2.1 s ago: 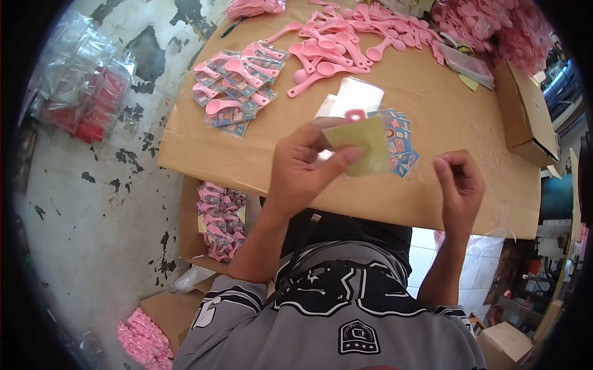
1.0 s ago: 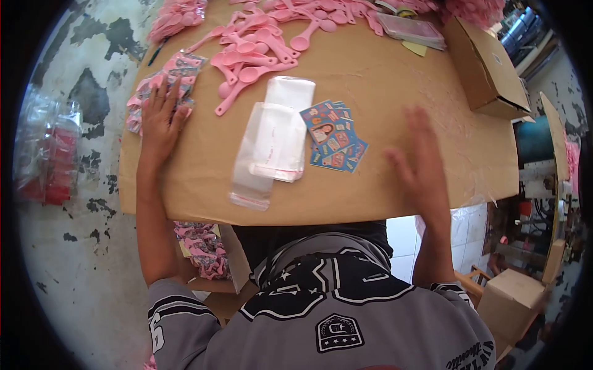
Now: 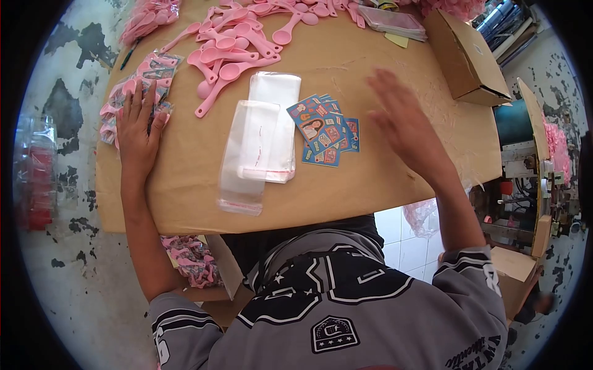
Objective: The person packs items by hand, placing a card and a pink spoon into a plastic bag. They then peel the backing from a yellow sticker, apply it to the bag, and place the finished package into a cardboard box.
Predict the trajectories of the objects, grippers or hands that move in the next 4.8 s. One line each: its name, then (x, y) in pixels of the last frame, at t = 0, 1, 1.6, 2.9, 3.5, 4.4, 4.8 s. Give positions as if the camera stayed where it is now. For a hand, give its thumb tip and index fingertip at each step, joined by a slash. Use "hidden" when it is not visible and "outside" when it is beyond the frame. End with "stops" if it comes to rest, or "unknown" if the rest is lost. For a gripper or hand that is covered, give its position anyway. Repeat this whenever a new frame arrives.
clear plastic bag: (244, 159) (244, 159) (244, 159) (244, 158) (242, 153) (211, 145) (238, 135)
blue picture card with yellow back: (309, 119) (309, 119) (309, 119) (309, 119) (309, 119) (309, 119) (323, 115)
left hand: (163, 112)/(154, 83) (150, 108)/(139, 80) (132, 107)/(124, 86) (230, 161)/(219, 166) (224, 157)/(221, 164) (195, 145)/(198, 135) (212, 148)/(219, 138)
right hand: (372, 117)/(372, 80) (420, 105)/(417, 78) (445, 141)/(435, 152) (380, 124)/(377, 109) (276, 136)/(271, 130) (320, 133)/(346, 119) (338, 115)/(348, 115)

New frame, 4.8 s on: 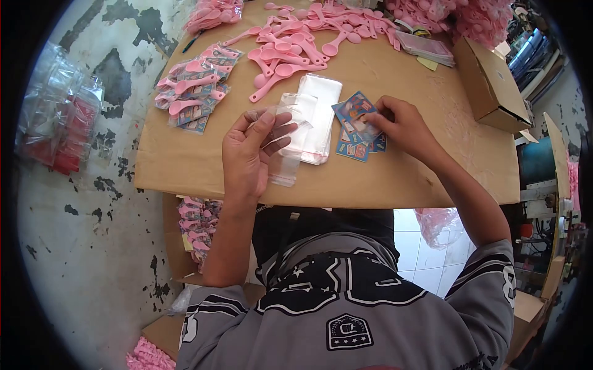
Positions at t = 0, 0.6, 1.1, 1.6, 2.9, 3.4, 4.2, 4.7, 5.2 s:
clear plastic bag: (285, 118) (316, 123) (311, 116) (312, 115) (330, 139) (316, 144) (238, 148) (219, 137) (230, 129)
blue picture card with yellow back: (358, 116) (354, 144) (364, 147) (366, 141) (332, 138) (310, 139) (229, 146) (207, 135) (217, 126)
pink plastic spoon: (335, 43) (335, 43) (335, 43) (335, 43) (335, 43) (335, 43) (334, 43) (357, 63) (370, 80)
left hand: (266, 116)/(272, 112) (317, 121)/(319, 111) (317, 119)/(315, 107) (319, 116)/(316, 106) (329, 112)/(312, 76) (315, 118)/(317, 93) (196, 130)/(216, 110) (172, 123)/(188, 105) (178, 119)/(195, 96)
right hand: (369, 115)/(378, 118) (375, 154)/(369, 151) (380, 155)/(376, 153) (381, 148)/(377, 146) (358, 148)/(356, 143) (338, 159)/(349, 142) (342, 44)/(331, 37) (359, 65)/(361, 58) (383, 85)/(383, 77)

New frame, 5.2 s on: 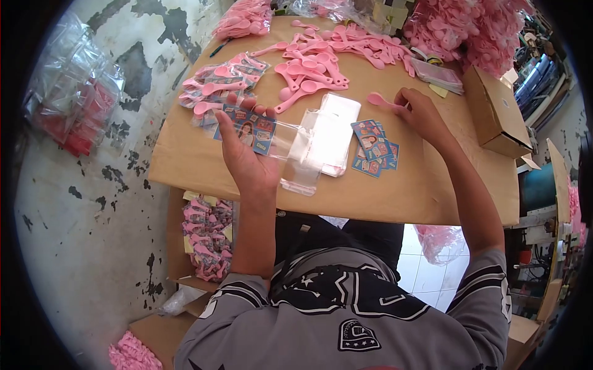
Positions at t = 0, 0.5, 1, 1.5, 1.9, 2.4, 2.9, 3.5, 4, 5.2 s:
clear plastic bag: (258, 134) (272, 134) (321, 150) (333, 161) (368, 158) (351, 176) (363, 180) (346, 166) (361, 169) (230, 93)
blue picture card with yellow back: (246, 129) (266, 129) (317, 146) (329, 149) (369, 160) (351, 177) (363, 183) (347, 167) (362, 170) (234, 95)
pink plastic spoon: (386, 104) (323, 148) (317, 140) (329, 140) (343, 145) (359, 152) (375, 167) (351, 144) hidden (231, 91)
left hand: (214, 116)/(231, 97) (236, 116)/(255, 94) (298, 121)/(320, 107) (328, 115)/(350, 108) (349, 132)/(363, 116) (368, 156)/(355, 114) (377, 169)/(370, 126) (350, 145)/(354, 132) (347, 151)/(351, 146) (237, 111)/(241, 86)
right hand: (398, 109)/(398, 101) (353, 159)/(349, 154) (351, 167)/(364, 135) (371, 161)/(351, 147) (384, 151)/(391, 111) (383, 130)/(387, 112) (411, 119)/(414, 111) (374, 146)/(369, 140) (395, 145)/(387, 149) (391, 139)/(394, 134)

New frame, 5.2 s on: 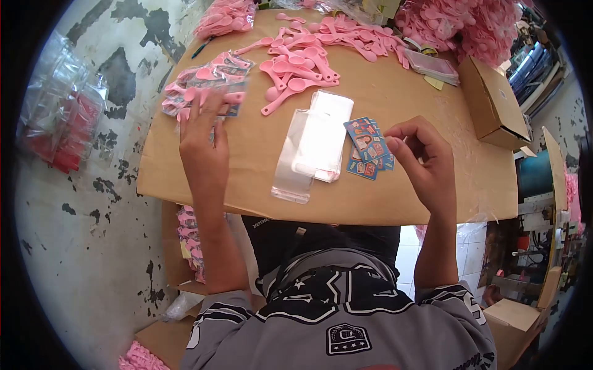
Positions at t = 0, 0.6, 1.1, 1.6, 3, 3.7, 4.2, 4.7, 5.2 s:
clear plastic bag: (295, 157) (306, 147) (281, 126) (234, 135) (306, 144) (319, 155) (249, 156) (239, 172) (233, 138)
blue picture card with yellow back: (365, 138) (368, 138) (371, 125) (309, 154) (309, 140) (310, 146) (247, 149) (242, 162) (231, 135)
pink plastic spoon: hidden hidden hidden hidden (362, 52) (362, 52) (362, 52) (349, 36) (369, 122)
left hand: (219, 120)/(221, 93) (290, 145)/(280, 150) (272, 137)/(278, 138) (234, 132)/(242, 126) (323, 146)/(322, 124) (315, 130)/(320, 104) (226, 126)/(238, 115) (221, 143)/(237, 127) (197, 123)/(214, 105)
right hand: (389, 144)/(392, 138) (374, 149)/(388, 144) (385, 130)/(381, 137) (327, 158)/(328, 160) (337, 146)/(334, 142) (333, 163)/(343, 158) (367, 102)/(365, 101) (345, 43)/(344, 33) (399, 116)/(403, 115)

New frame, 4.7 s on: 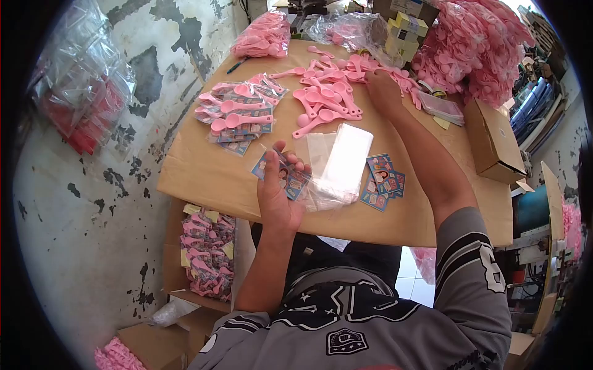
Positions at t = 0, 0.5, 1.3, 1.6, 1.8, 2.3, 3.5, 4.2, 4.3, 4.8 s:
clear plastic bag: (292, 178) (277, 157) (341, 177) (330, 176) (348, 194) (367, 192) (357, 198) (370, 202) (373, 202) (366, 208)
blue picture card with yellow back: (282, 174) (267, 152) (330, 170) (321, 165) (342, 179) (365, 198) (357, 201) (370, 205) (372, 204) (366, 210)
pink plastic spoon: (372, 76) (389, 153) (338, 164) (326, 160) (346, 171) (382, 172) (370, 179) (381, 179) (377, 181) (372, 189)
left hand: (267, 153)/(280, 143) (246, 132)/(262, 120) (326, 144)/(347, 137) (324, 137)/(343, 126) (347, 147)/(367, 142) (380, 176)/(379, 157) (372, 179)/(373, 163) (374, 178)/(379, 173) (368, 181)/(373, 177) (356, 189)/(362, 187)
right hand: (369, 82)/(369, 73) (414, 149)/(416, 148) (365, 192)/(379, 180) (377, 192)/(377, 160) (366, 190)/(355, 179) (378, 191)/(392, 152) (461, 149)/(462, 150) (401, 179)/(396, 175) (401, 181)/(396, 180) (398, 188)/(392, 190)

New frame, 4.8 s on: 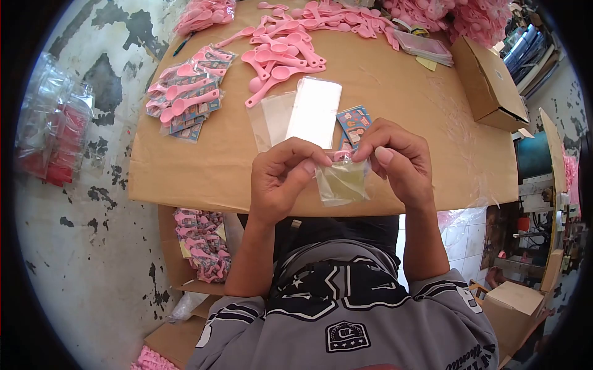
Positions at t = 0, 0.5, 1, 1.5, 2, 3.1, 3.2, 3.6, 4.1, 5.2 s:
clear plastic bag: (341, 179) (344, 168) (216, 94) (174, 90) stops
blue picture card with yellow back: (341, 180) (344, 173) (213, 99) (176, 92) stops
pink plastic spoon: (342, 155) (343, 149) (219, 87) (173, 89) stops
clear plastic bag: (269, 122) (269, 122) (269, 122) (272, 132) (268, 134) (244, 134) (248, 131) (287, 118) (295, 121) (313, 121)
blue picture card with yellow back: (354, 123) (354, 123) (358, 130) (358, 126) (368, 127) (394, 109) (395, 107) (340, 140) (330, 147) (341, 131)
left hand: (316, 163)/(323, 160) (333, 161)/(330, 125) (211, 116)/(205, 84) (287, 132)/(260, 133) (275, 150)/(261, 155) (253, 146)/(230, 121) (258, 140)/(229, 115) (303, 127)/(263, 98) (317, 123)/(278, 97) (328, 118)/(288, 93)
right hand: (373, 155)/(364, 159) (364, 152)/(366, 124) (377, 146)/(378, 126) (358, 139)/(379, 129) (373, 128)/(380, 134) (400, 115)/(394, 119) (399, 118)/(395, 116) (355, 153)/(351, 147) (341, 155)/(335, 151) (358, 134)/(353, 135)

